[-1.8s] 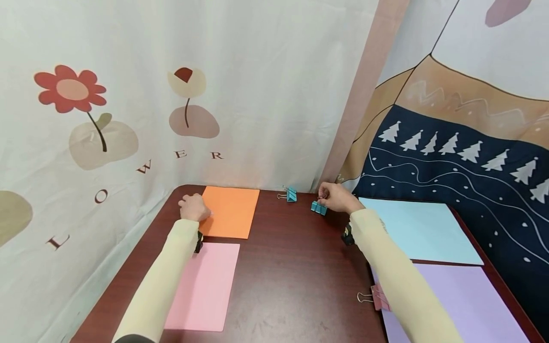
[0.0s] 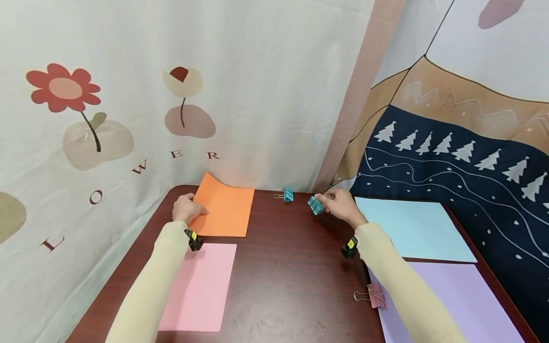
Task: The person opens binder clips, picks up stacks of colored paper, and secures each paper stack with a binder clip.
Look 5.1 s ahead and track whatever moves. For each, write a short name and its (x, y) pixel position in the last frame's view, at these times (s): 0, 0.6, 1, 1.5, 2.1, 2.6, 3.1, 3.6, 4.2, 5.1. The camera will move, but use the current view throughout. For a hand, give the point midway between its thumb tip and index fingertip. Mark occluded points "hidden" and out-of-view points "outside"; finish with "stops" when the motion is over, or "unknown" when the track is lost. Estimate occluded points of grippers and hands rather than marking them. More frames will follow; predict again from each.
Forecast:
orange paper stack: (222, 208) (224, 205) (231, 204) (240, 203) (250, 203) (258, 206) (261, 206) (264, 208) (265, 209) (249, 202)
teal binder clip: (316, 205) (317, 197) (317, 194) (315, 194) (309, 196) (309, 198) (306, 200) (300, 203) (297, 203) (282, 199)
left hand: (194, 205) (198, 201) (205, 201) (215, 202) (225, 200) (232, 202) (236, 202) (238, 204) (239, 204) (220, 196)
right hand: (312, 199) (317, 192) (319, 189) (318, 190) (313, 193) (314, 196) (311, 198) (304, 200) (299, 199) (282, 198)

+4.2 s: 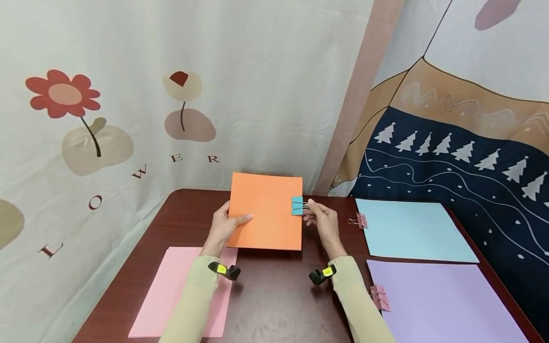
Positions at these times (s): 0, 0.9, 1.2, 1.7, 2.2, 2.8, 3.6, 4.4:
orange paper stack: (266, 212) (250, 205) (242, 206) (228, 207) (215, 214) (210, 217) stops
teal binder clip: (298, 206) (282, 202) (273, 203) (260, 204) (247, 209) (239, 212) stops
left hand: (240, 208) (221, 200) (214, 200) (202, 201) (190, 209) (179, 210) (181, 220) (179, 208)
right hand: (300, 202) (283, 200) (275, 203) (262, 203) (247, 209) (238, 211) (239, 209) (248, 194)

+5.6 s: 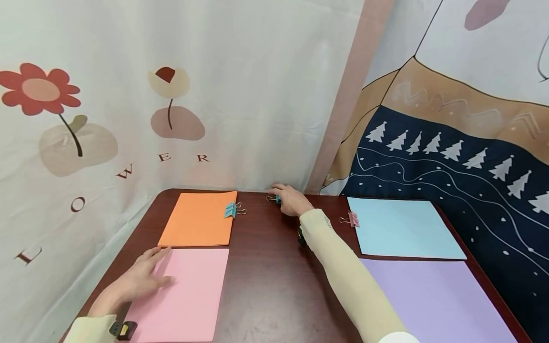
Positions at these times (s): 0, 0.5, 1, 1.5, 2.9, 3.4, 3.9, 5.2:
pink paper stack: (180, 293) (180, 293) (180, 293) (180, 293) (179, 291) (180, 289) (183, 286) (210, 247)
teal binder clip: (278, 199) (279, 201) (283, 207) (283, 206) (279, 202) (281, 200) (282, 197) (286, 192)
left hand: (163, 264) (161, 267) (151, 271) (148, 279) (148, 278) (153, 268) (158, 266) (183, 232)
right hand: (268, 197) (267, 195) (270, 195) (273, 200) (272, 197) (275, 193) (278, 190) (286, 187)

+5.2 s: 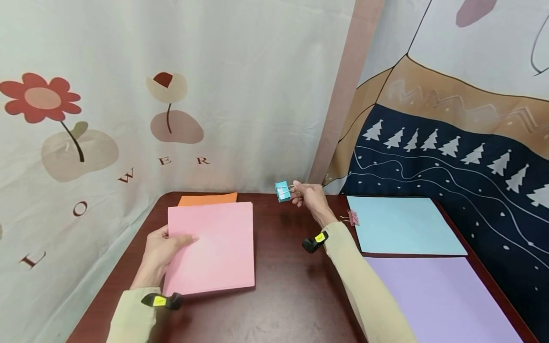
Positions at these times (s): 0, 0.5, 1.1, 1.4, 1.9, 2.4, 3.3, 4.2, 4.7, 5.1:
pink paper stack: (211, 248) (221, 235) (236, 228) (236, 228) (240, 228) (241, 229) (245, 229) (217, 237) (199, 251) (187, 265)
teal binder clip: (283, 191) (287, 194) (292, 202) (290, 205) (286, 209) (279, 213) (276, 215) (253, 227) (237, 240) (226, 255)
left hand: (184, 234) (194, 223) (209, 216) (210, 215) (212, 215) (214, 216) (214, 218) (185, 219) (168, 229) (155, 243)
right hand: (284, 187) (289, 190) (295, 198) (294, 201) (289, 204) (282, 207) (277, 210) (256, 225) (240, 240) (229, 255)

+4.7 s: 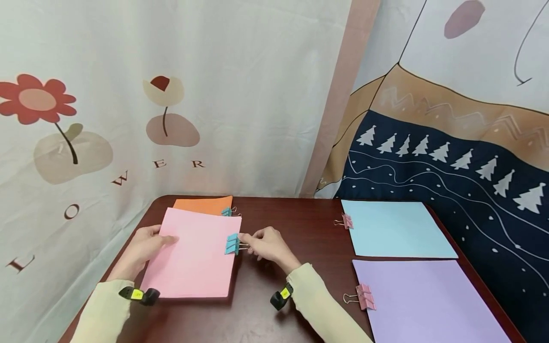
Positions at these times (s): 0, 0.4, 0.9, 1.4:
pink paper stack: (194, 254) (181, 269) (167, 289) (168, 295)
teal binder clip: (232, 244) (221, 259) (209, 278) (209, 284)
left hand: (162, 233) (149, 246) (137, 268) (137, 283)
right hand: (235, 243) (224, 259) (212, 276) (210, 283)

